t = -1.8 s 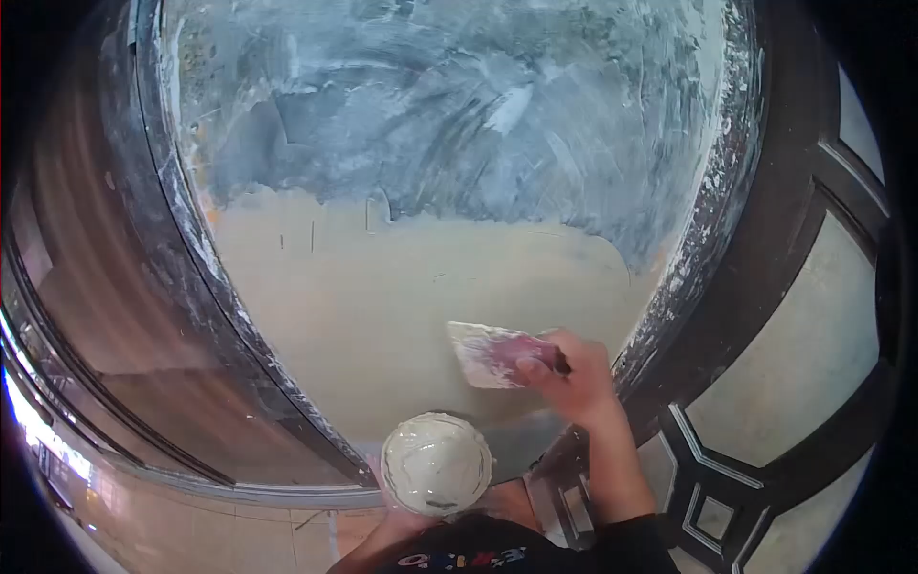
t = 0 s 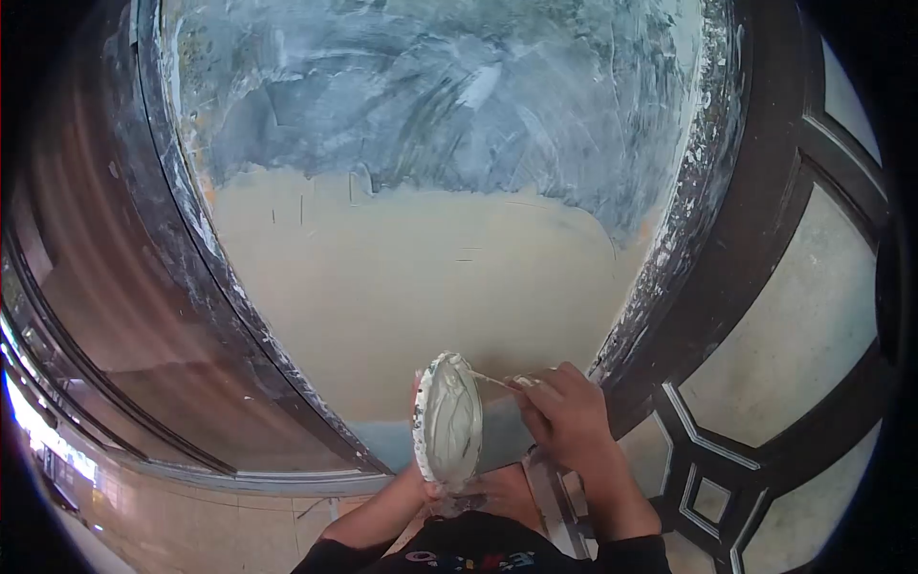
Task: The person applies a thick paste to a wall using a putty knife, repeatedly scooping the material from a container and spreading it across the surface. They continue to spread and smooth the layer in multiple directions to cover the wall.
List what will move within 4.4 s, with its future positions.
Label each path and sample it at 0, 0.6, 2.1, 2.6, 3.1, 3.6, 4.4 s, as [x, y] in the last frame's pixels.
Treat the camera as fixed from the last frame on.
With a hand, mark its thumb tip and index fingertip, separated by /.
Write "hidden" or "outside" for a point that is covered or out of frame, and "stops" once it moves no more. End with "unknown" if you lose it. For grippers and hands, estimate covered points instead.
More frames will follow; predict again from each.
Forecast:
red putty knife: [505, 385] [563, 362] [603, 305] [608, 303] [593, 345] [568, 390] [562, 393]
round container of paste: [448, 422] [499, 419] [483, 440] [469, 436] [476, 437] [481, 438] [489, 440]
left hand: [408, 404]/[453, 373] [482, 421]/[493, 374] [432, 441]/[470, 409] [419, 432]/[463, 401] [422, 431]/[468, 408] unknown
right hand: [525, 402]/[517, 383] [570, 395]/[568, 388] [617, 299]/[619, 292] [628, 305]/[634, 298] [605, 347]/[609, 339] [582, 388]/[580, 388] [575, 398]/[573, 400]

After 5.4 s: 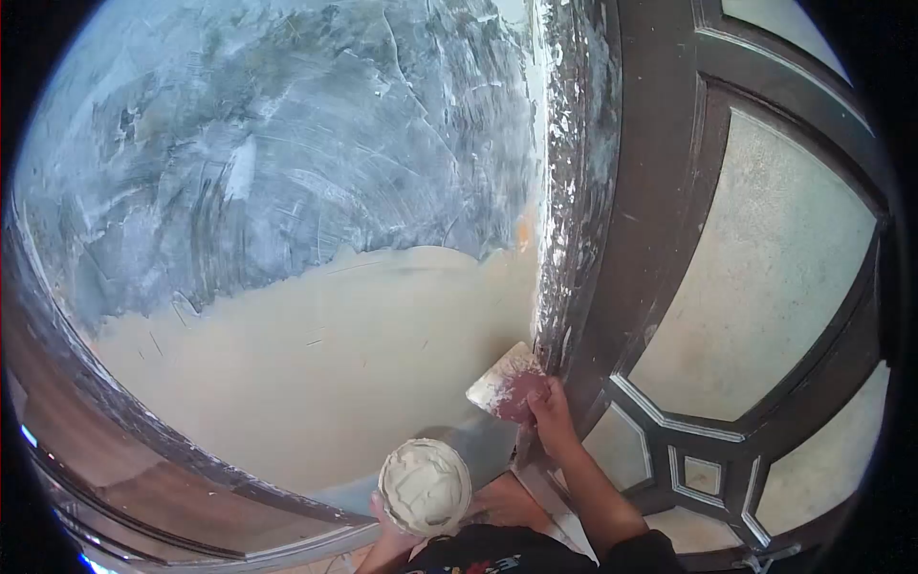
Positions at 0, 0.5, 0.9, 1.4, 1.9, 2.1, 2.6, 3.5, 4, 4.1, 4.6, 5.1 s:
red putty knife: [509, 385] [486, 297] [488, 294] [502, 305] [478, 344] [459, 330] [438, 336] [422, 361] [475, 382] [468, 342] [489, 443] [439, 451]
round container of paste: [425, 486] [427, 488] [429, 490] [438, 486] [438, 489] [437, 491] [413, 501] [358, 523] [357, 519] [357, 518] [357, 513] [344, 477]
right hand: [534, 388]/[533, 383] [517, 308]/[506, 298] [519, 309]/[507, 296] [527, 315]/[518, 306] [500, 350]/[494, 337] [489, 341]/[480, 325] [466, 346]/[456, 332] [443, 368]/[438, 353] [492, 391]/[487, 377] [488, 351]/[482, 337] [507, 455]/[502, 443] [471, 450]/[472, 437]

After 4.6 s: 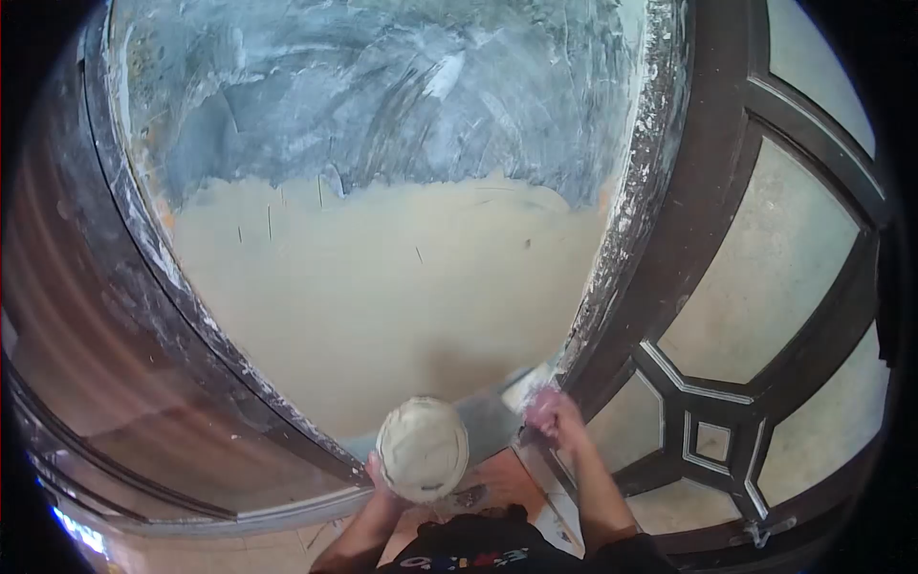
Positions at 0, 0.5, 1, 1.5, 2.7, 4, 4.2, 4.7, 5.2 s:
red putty knife: [532, 395] [544, 364] [545, 349] [557, 341] [572, 242] [582, 239] [571, 293] [572, 294] [550, 346]
round container of paste: [423, 449] [456, 389] [484, 387] [518, 379] [508, 402] hidden hidden hidden hidden
left hand: [364, 448]/[413, 416] [427, 443]/[442, 341] [483, 419]/[468, 340] [522, 437]/[497, 335] [465, 435]/[481, 362] unknown
right hand: [549, 406]/[543, 396] [575, 361]/[572, 352] [580, 371]/[566, 349] [589, 360]/[582, 335] [591, 242]/[588, 243] [607, 240]/[593, 243] [592, 292]/[578, 293] [589, 294]/[572, 300] [564, 341]/[553, 343]

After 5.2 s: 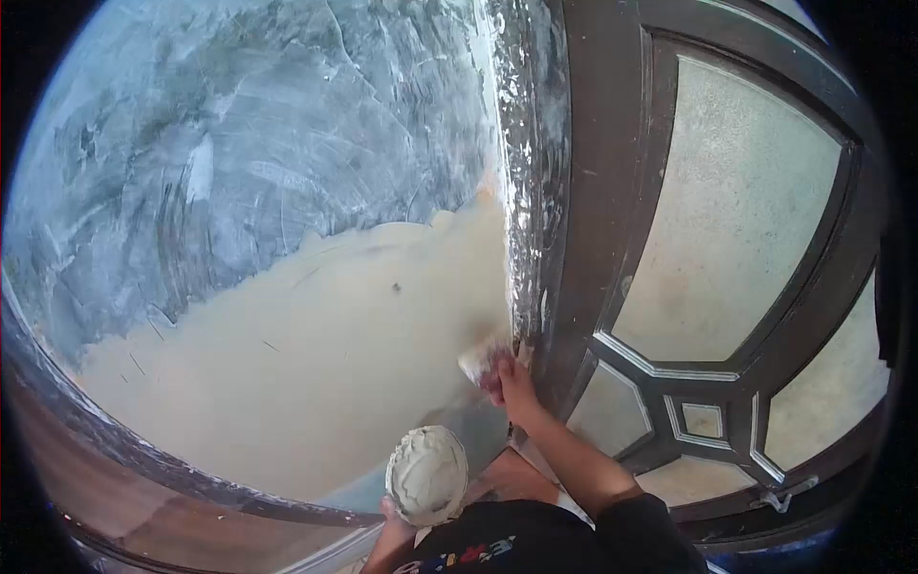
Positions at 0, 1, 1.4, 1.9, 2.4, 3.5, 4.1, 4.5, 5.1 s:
red putty knife: [488, 366] [468, 309] [459, 409] [287, 367] [485, 332] [477, 262] [488, 330] [470, 389] [463, 397]
round container of paste: hidden hidden hidden hidden hidden [420, 500] [414, 480] [408, 456] [416, 459]
right hand: [501, 357]/[492, 361] [489, 311]/[485, 301] [467, 409]/[460, 409] [321, 364]/[332, 345] [505, 333]/[502, 321] [505, 263]/[495, 255] [511, 330]/[508, 317] [498, 384]/[502, 367] [490, 390]/[483, 381]

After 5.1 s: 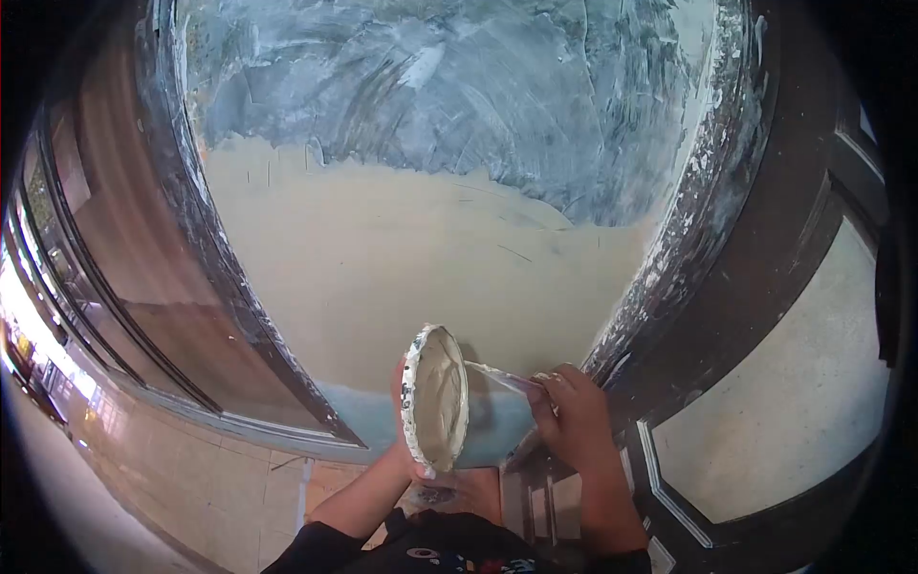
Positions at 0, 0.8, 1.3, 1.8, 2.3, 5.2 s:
red putty knife: [509, 382] [454, 381] [357, 341] [407, 363] [447, 296] [252, 197]
round container of paste: [435, 400] [406, 392] [340, 376] [315, 367] hidden hidden
left hand: [415, 459]/[424, 357] [326, 404]/[405, 344] [257, 379]/[333, 326] [248, 368]/[315, 322] unknown
right hand: [534, 391]/[534, 380] [474, 375]/[477, 360] [378, 318]/[380, 301] [430, 363]/[440, 356] [469, 281]/[484, 249] [263, 206]/[263, 179]

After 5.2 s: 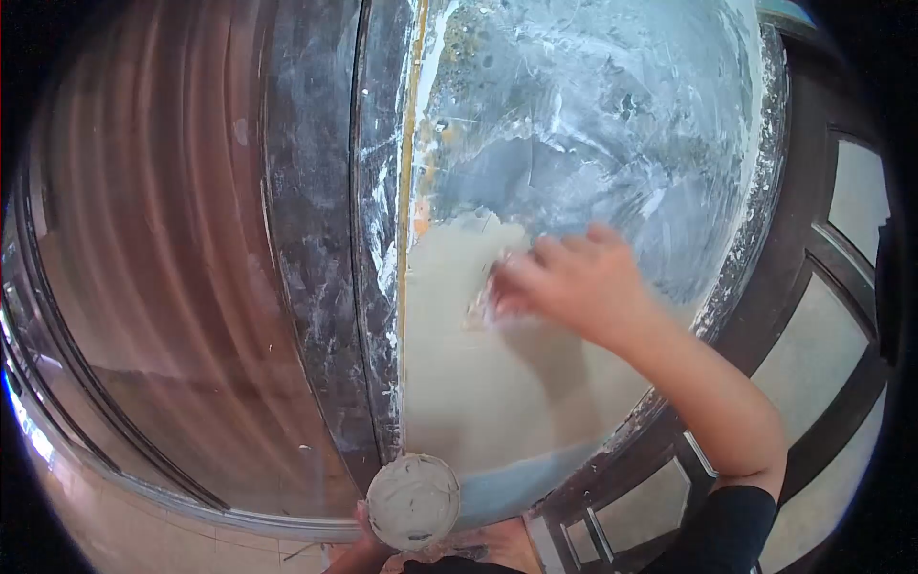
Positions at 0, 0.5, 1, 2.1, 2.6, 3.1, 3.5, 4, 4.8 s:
red putty knife: [491, 294] [580, 209] [679, 194] [599, 419] [592, 416] [579, 415] [559, 425] [558, 449] [567, 432]
round container of paste: hidden hidden [460, 498] [519, 462] [549, 467] [538, 475] [529, 481] [517, 489] [518, 471]
right hand: [510, 307]/[525, 277] [595, 197]/[623, 180] [680, 184]/[708, 157] [616, 420]/[612, 411] [608, 421]/[604, 415] [588, 437]/[587, 435] [558, 460]/[564, 463] [567, 481]/[572, 480] [576, 423]/[570, 403]

